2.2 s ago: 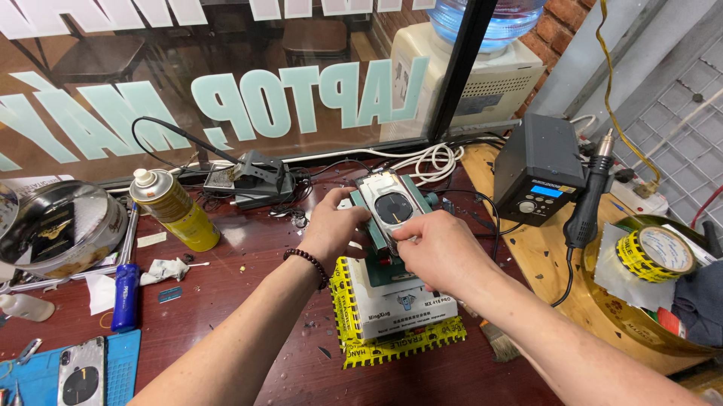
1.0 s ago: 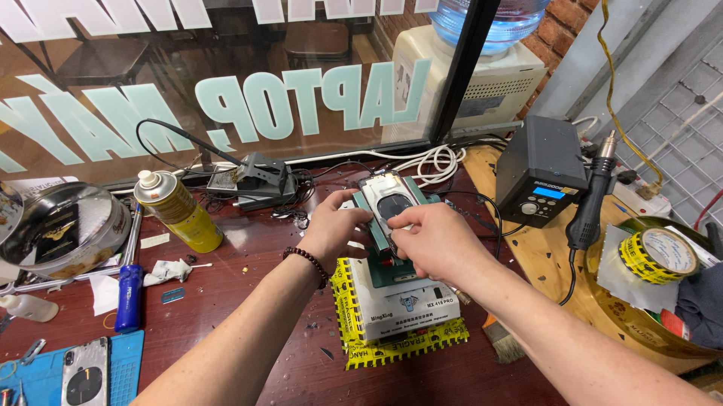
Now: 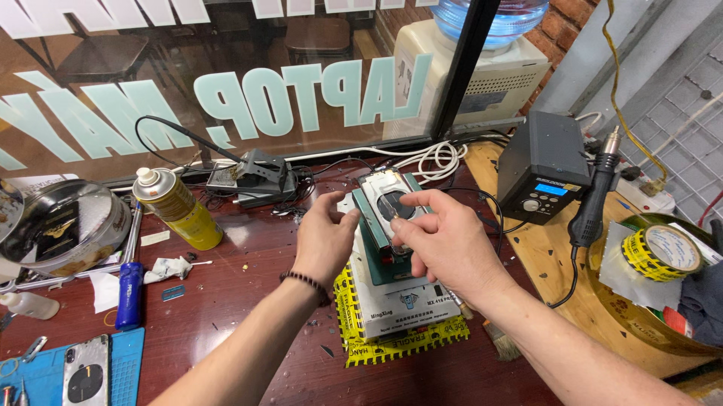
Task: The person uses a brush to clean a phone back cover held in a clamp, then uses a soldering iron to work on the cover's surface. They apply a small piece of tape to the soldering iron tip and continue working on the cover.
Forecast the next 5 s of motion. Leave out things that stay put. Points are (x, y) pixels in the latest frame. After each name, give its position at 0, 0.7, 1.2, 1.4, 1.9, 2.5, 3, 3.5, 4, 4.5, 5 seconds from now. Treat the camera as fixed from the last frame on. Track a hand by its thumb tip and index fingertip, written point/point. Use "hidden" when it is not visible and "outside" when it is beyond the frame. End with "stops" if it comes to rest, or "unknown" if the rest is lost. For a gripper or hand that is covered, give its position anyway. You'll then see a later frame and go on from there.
metal craft knife handle: (461, 307) (364, 280) (320, 267) (300, 304) (275, 316) (251, 327) (195, 378) outside outside outside hidden
worn knife blade: hidden (352, 203) (328, 208) (322, 213) (288, 221) (312, 198) (303, 251) hidden hidden hidden hidden
left hand: (358, 209)/(343, 192) (349, 221)/(365, 227) (316, 237)/(329, 255) (306, 238)/(313, 264) (263, 248)/(267, 267) (275, 275)/(284, 294) (205, 317)/(210, 320) outside outside outside (27, 405)/(7, 404)
right hand: (399, 227)/(399, 214) (360, 203)/(356, 200) (325, 211)/(323, 227) (322, 218)/(320, 228) (271, 233)/(272, 246) (304, 208)/(304, 217) (306, 246)/(306, 243) (214, 276)/(217, 281) (191, 289)/(192, 294) (200, 290)/(202, 294) (212, 288)/(216, 292)

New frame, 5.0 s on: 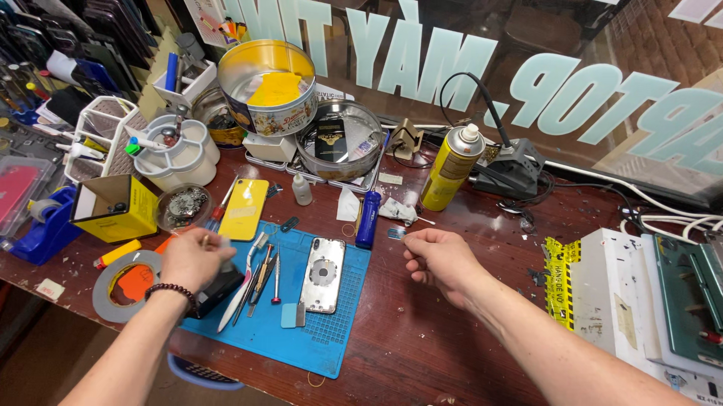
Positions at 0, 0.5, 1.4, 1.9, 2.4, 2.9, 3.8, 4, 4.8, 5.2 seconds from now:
small clear plastic blade sleeve: (224, 242) (391, 213) (470, 242) stops
clear plastic blade packet: (197, 274) (197, 274) (203, 267) (361, 221) (494, 232) (490, 235) (492, 242) (481, 244) (483, 248) (492, 242)
left hand: (235, 252)/(222, 243) (381, 228)/(376, 218) (196, 276)/(192, 267) (347, 224)/(348, 232) (450, 228)/(447, 231) (454, 234)/(446, 222) (466, 246)/(462, 237) (478, 250)/(460, 237) (471, 246)/(461, 238) (467, 242)/(459, 229)
right hand: (406, 241)/(404, 245) (397, 230)/(394, 221) (398, 254)/(395, 248) (410, 220)/(400, 222) (470, 207)/(459, 216) (468, 210)/(462, 217) (478, 243)/(473, 238) (480, 244)/(474, 232) (474, 236)/(465, 226) (482, 225)/(472, 214)

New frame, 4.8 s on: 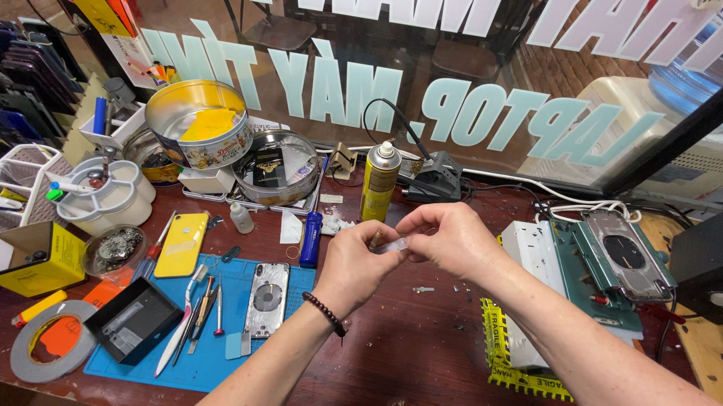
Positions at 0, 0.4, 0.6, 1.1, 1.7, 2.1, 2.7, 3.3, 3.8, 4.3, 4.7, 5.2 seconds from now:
metal craft knife handle: hidden hidden (361, 277) hidden hidden hidden hidden (358, 279) (322, 280) (310, 274) (299, 269) (408, 252)
new flat knife blade: hidden hidden hidden hidden hidden hidden (402, 237) (413, 211) (406, 217) (381, 220) (421, 204) (446, 188)
clear plastic blade packet: (392, 246) (400, 240) (404, 233) (399, 241) (398, 243) (399, 236) (402, 239) (389, 231) (344, 241) (246, 285) (141, 332) (141, 332)
left hand: (406, 252)/(398, 246) (403, 249)/(396, 238) (400, 245)/(398, 234) (403, 251)/(396, 239) (404, 252)/(397, 237) (400, 247)/(397, 239) (407, 249)/(401, 240) (392, 239)/(391, 231) (336, 227)/(344, 227) (160, 269)/(130, 266) (307, 215)/(316, 215) (432, 231)/(435, 231)
right hand: (408, 242)/(400, 234) (414, 231)/(405, 222) (412, 226)/(402, 222) (411, 234)/(403, 221) (412, 238)/(407, 232) (410, 230)/(405, 222) (412, 231)/(409, 218) (422, 201)/(420, 193) (419, 208)/(414, 205) (395, 226)/(389, 216) (422, 216)/(414, 217) (452, 201)/(445, 201)

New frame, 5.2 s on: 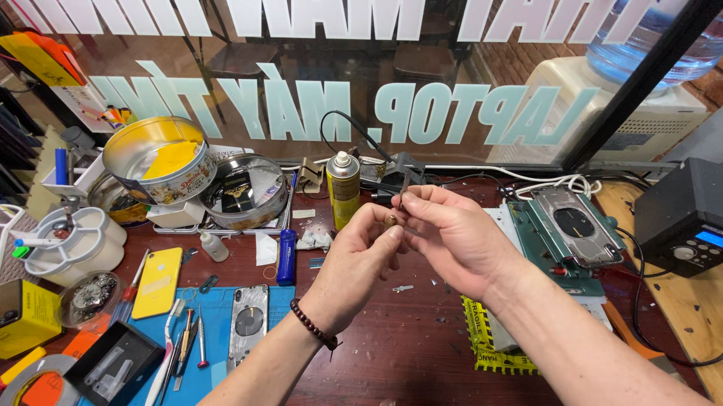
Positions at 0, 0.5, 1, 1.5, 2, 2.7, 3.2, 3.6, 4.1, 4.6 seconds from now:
metal craft knife handle: (378, 254) (371, 272) (382, 263) (394, 292) (414, 297) (427, 282) (433, 276) (454, 279) (497, 270) (543, 261)
new flat knife blade: (404, 187) (399, 190) (407, 200) (428, 221) (441, 223) (473, 217) (478, 221) (491, 219) hidden hidden
left hand: (399, 230)/(402, 229) (405, 229)/(399, 229) (413, 230)/(409, 229) (427, 251)/(423, 254) (432, 255)/(434, 252) (452, 246)/(442, 237) (454, 273)/(433, 265) (474, 266)/(461, 263) (497, 253)/(485, 260) (515, 225)/(516, 237)
right hand: (412, 198)/(406, 199) (405, 205)/(397, 204) (411, 213)/(405, 216) (423, 227)/(419, 239) (443, 230)/(432, 243) (462, 225)/(463, 245) (463, 231)/(466, 249) (475, 231)/(476, 246) (500, 252)/(502, 229) (547, 268)/(520, 252)

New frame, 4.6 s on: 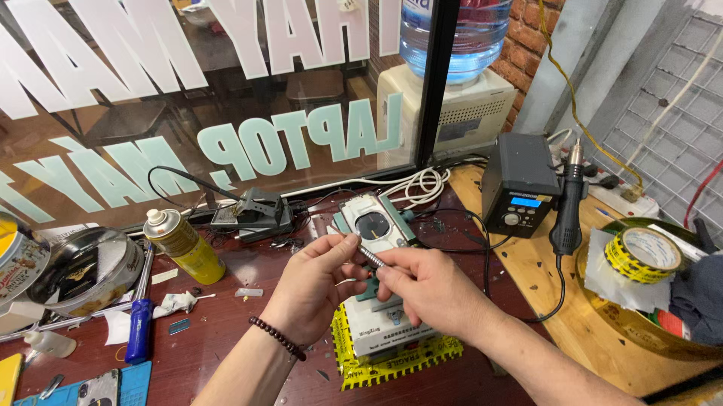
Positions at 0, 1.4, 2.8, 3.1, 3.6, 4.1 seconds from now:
metal craft knife handle: (382, 264) (403, 265) hidden hidden hidden hidden
left hand: (349, 237)/(355, 248) (364, 239)/(347, 208) (371, 236)/(358, 205) stops
right hand: (382, 271)/(366, 260) (385, 247)/(371, 229) (386, 242)/(373, 229) (384, 239)/(371, 229) (384, 239)/(373, 229) (382, 234)/(372, 224)

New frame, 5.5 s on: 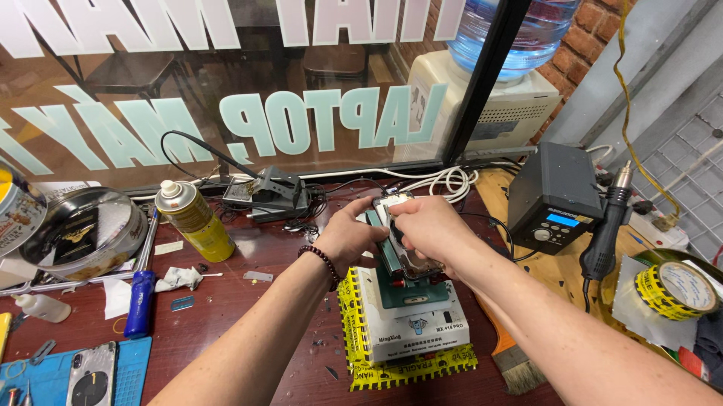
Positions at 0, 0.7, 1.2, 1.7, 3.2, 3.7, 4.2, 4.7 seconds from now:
metal craft knife handle: hidden hidden hidden (446, 272) (426, 270) (426, 269) (424, 267) (423, 259)
left hand: (387, 234)/(374, 200) (389, 233)/(377, 200) (374, 219)/(364, 199) (270, 211)/(276, 230) (382, 231)/(374, 196) stops
right hand: (402, 223)/(387, 211) (401, 223)/(385, 214) (406, 225)/(393, 204) (411, 234)/(400, 219) (405, 239)/(392, 226) (404, 237)/(391, 227) (402, 234)/(391, 221) (402, 229)/(390, 217)

